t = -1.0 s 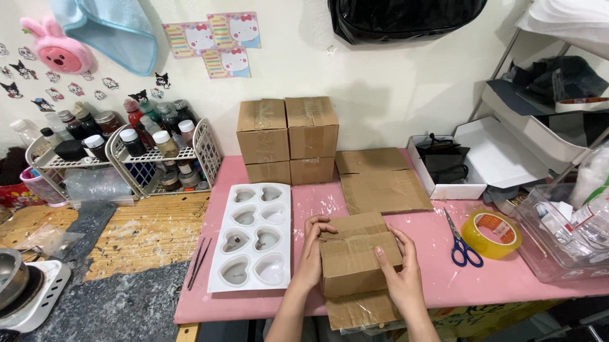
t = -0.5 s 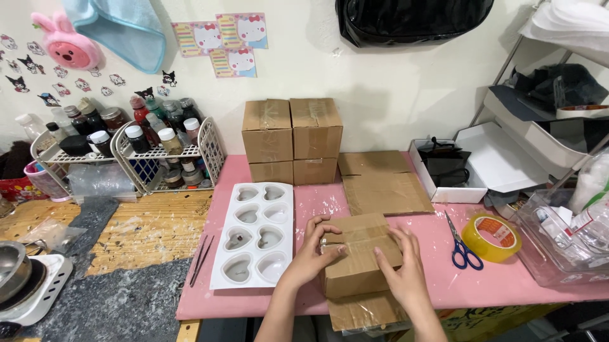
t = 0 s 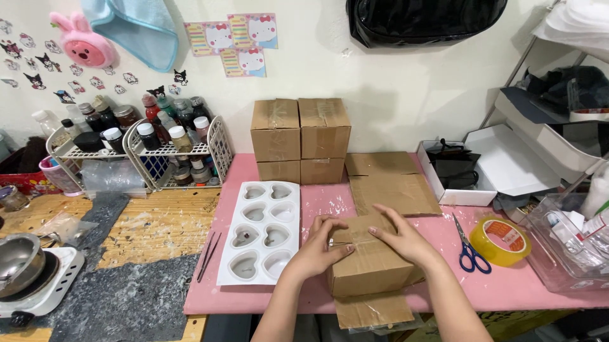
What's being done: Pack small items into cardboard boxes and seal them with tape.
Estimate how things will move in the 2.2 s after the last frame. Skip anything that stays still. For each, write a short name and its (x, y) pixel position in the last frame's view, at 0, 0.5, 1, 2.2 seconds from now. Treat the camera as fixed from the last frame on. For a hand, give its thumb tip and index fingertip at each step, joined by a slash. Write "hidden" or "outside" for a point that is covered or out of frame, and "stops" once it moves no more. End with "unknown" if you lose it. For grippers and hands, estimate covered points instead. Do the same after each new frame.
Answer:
left hand: (352, 251)/(344, 226) (357, 242)/(344, 225) (362, 239)/(344, 217) (370, 233)/(356, 218)

